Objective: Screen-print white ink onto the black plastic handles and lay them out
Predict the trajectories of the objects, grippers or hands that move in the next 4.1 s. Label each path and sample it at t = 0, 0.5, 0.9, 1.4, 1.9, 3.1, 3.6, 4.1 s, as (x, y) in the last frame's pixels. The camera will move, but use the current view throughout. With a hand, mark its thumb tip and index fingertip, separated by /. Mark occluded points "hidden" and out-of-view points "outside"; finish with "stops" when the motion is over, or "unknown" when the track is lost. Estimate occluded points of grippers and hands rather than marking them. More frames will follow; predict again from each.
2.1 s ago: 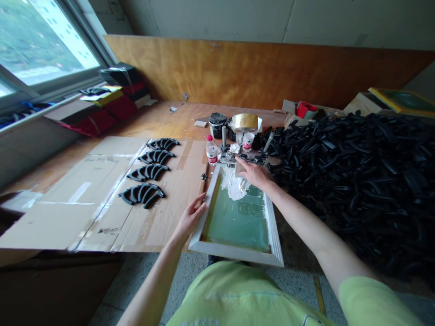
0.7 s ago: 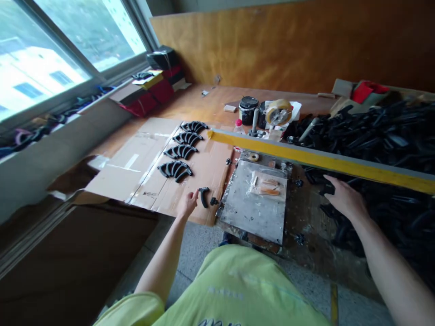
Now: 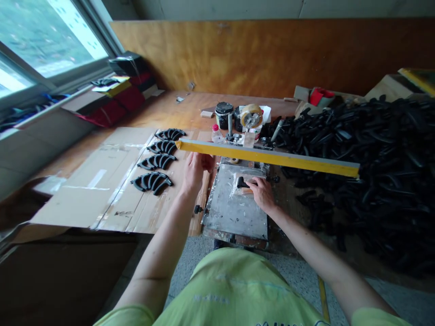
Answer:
screen-printing frame with green mesh: (262, 156) (243, 202) (242, 201) (243, 202) (265, 155) (253, 158) (262, 155) (248, 191)
small ink squeegee: hidden (247, 156) (244, 181) (246, 180) (251, 143) stops
curved black plastic handle: (246, 183) hidden hidden hidden (248, 184) (184, 209) hidden hidden
curved black plastic handle: hidden hidden hidden hidden hidden (284, 179) (245, 184) hidden
left hand: (200, 145)/(212, 152) (213, 196)/(212, 189) (214, 199)/(213, 192) (214, 198)/(213, 191) (199, 148)/(211, 150) (189, 194)/(186, 203) (201, 146)/(209, 157) (202, 172)/(211, 172)
right hand: (251, 188)/(245, 183) (263, 163)/(262, 151) (251, 184)/(245, 186) (246, 184)/(241, 181) (269, 172)/(269, 169) (289, 183)/(284, 178) (249, 189)/(243, 185) unknown

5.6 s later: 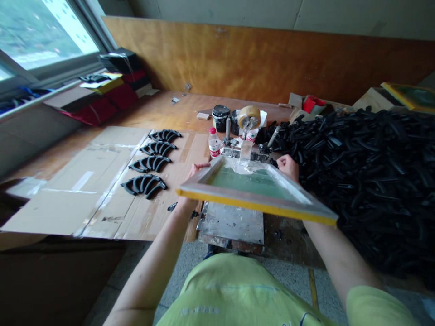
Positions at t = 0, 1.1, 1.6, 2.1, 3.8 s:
screen-printing frame with green mesh: (250, 184) (259, 163) (259, 163) (246, 204) (264, 160)
curved black plastic handle: hidden (316, 212) (248, 188) hidden (159, 224)
right hand: (273, 162)/(273, 161) (311, 217)/(313, 211) (250, 192)/(243, 189) (272, 182)/(267, 182) (262, 180)/(262, 174)

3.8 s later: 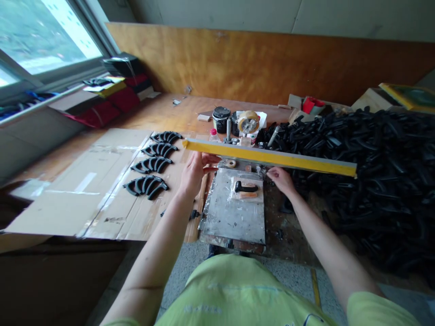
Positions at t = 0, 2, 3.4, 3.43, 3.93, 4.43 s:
screen-printing frame with green mesh: (265, 158) (245, 203) (243, 204) (244, 202) (260, 161) (260, 161)
small ink squeegee: (245, 142) (245, 142) (248, 156) (250, 151) stops
curved black plastic handle: hidden hidden hidden hidden (244, 185) (155, 230)
left hand: (199, 150)/(210, 151) (206, 187)/(211, 185) (206, 186)/(211, 185) (204, 182)/(212, 183) (222, 178)/(228, 181) (162, 228)/(172, 230)
right hand: (263, 179)/(263, 174) (277, 172)/(273, 165) (251, 157)/(250, 145) (255, 154)/(255, 143) (247, 192)/(246, 190) (288, 191)/(280, 188)

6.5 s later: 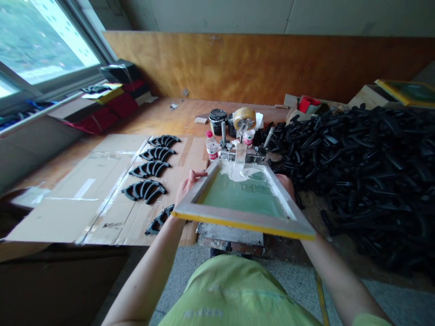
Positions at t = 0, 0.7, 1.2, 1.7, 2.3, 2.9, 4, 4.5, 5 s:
screen-printing frame with green mesh: (241, 196) (237, 207) (238, 208) (269, 160) (271, 155) stops
small ink squeegee: (241, 154) (236, 190) (235, 181) hidden hidden (240, 148) stops
curved black plastic handle: (187, 210) (187, 210) (187, 210) (187, 210) (187, 210) (187, 210) (179, 205) (176, 205) (163, 212)
curved black plastic handle: (177, 214) (177, 214) (177, 214) (177, 214) (177, 214) (177, 214) (168, 208) (166, 208) (152, 214)
curved black plastic handle: (163, 222) (163, 222) (163, 222) (163, 222) (163, 222) (163, 222) (152, 215) (152, 215) (139, 220)
curved black plastic handle: (158, 226) (158, 226) (158, 226) (158, 226) (158, 226) (153, 234) (144, 221) (145, 221) (132, 226)
curved black plastic handle: (152, 229) (152, 229) (152, 229) (152, 229) (152, 229) (145, 241) (137, 228) (138, 227) (125, 230)
curved black plastic handle: hidden hidden hidden (243, 190) (194, 222) (188, 205) (186, 204) stops
left hand: (195, 173)/(206, 176) (210, 201)/(208, 194) (209, 199)/(207, 193) (196, 155)/(207, 158) (180, 217)/(188, 224) (151, 239)/(156, 249) (163, 217)/(162, 214) (173, 215)/(166, 215) (160, 220)/(155, 220)

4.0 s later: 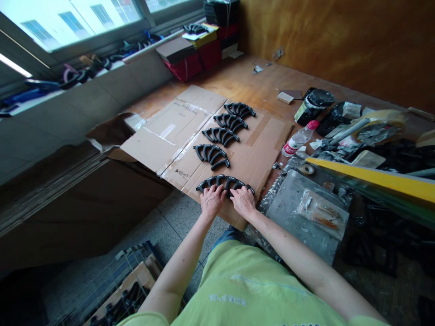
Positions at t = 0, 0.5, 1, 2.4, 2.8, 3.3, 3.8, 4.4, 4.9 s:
screen-printing frame with green mesh: (381, 190) (381, 190) (381, 190) (381, 190) (381, 190) (381, 190) (381, 190) (353, 187) (302, 222)
curved black plastic handle: (237, 185) (236, 184) (224, 185) hidden hidden (210, 181) stops
curved black plastic handle: (228, 184) (228, 183) (217, 183) hidden hidden (206, 178) stops
curved black plastic handle: (214, 183) (213, 182) (203, 182) (189, 169) stops
curved black plastic handle: (207, 185) (207, 184) (197, 183) (184, 169) stops
curved black plastic handle: (201, 188) (202, 187) (192, 184) (179, 170) stops
curved black plastic handle: (247, 189) (247, 190) (247, 190) (244, 193) (241, 192) (244, 189) (252, 186) (311, 222) (311, 222)
curved black plastic handle: hidden hidden hidden hidden hidden (356, 252) (323, 211) (317, 208) hidden
left hand: (225, 192)/(223, 186) (232, 194)/(225, 188) (221, 193)/(215, 188) (224, 167)/(222, 169) (226, 167)/(224, 167) (245, 194)/(240, 193) (251, 190)/(245, 187) (341, 163)/(335, 166) (304, 202)/(300, 197)
right hand: (231, 197)/(231, 190) (235, 195)/(231, 190) (225, 197)/(221, 190) (258, 199)/(253, 190) (326, 226)/(318, 217) (376, 255)/(369, 236) (338, 212)/(334, 217) (309, 219)/(313, 202) unknown

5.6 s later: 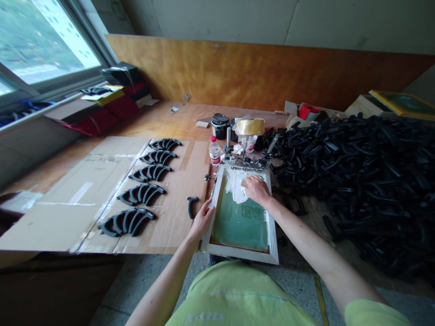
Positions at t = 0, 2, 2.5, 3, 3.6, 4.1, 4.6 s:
screen-printing frame with green mesh: (241, 214) (271, 173) (271, 173) (247, 206) (241, 212) (241, 213) (268, 169)
small ink squeegee: (245, 186) (250, 156) (250, 156) (250, 156) (248, 197) (249, 191) (249, 153)
curved black plastic handle: hidden (281, 217) (245, 195) hidden hidden hidden (248, 196)
right hand: (250, 186)/(246, 186) (287, 214)/(277, 213) (253, 197)/(245, 195) (274, 185)/(268, 177) (252, 198)/(246, 199) (246, 193)/(241, 190) unknown

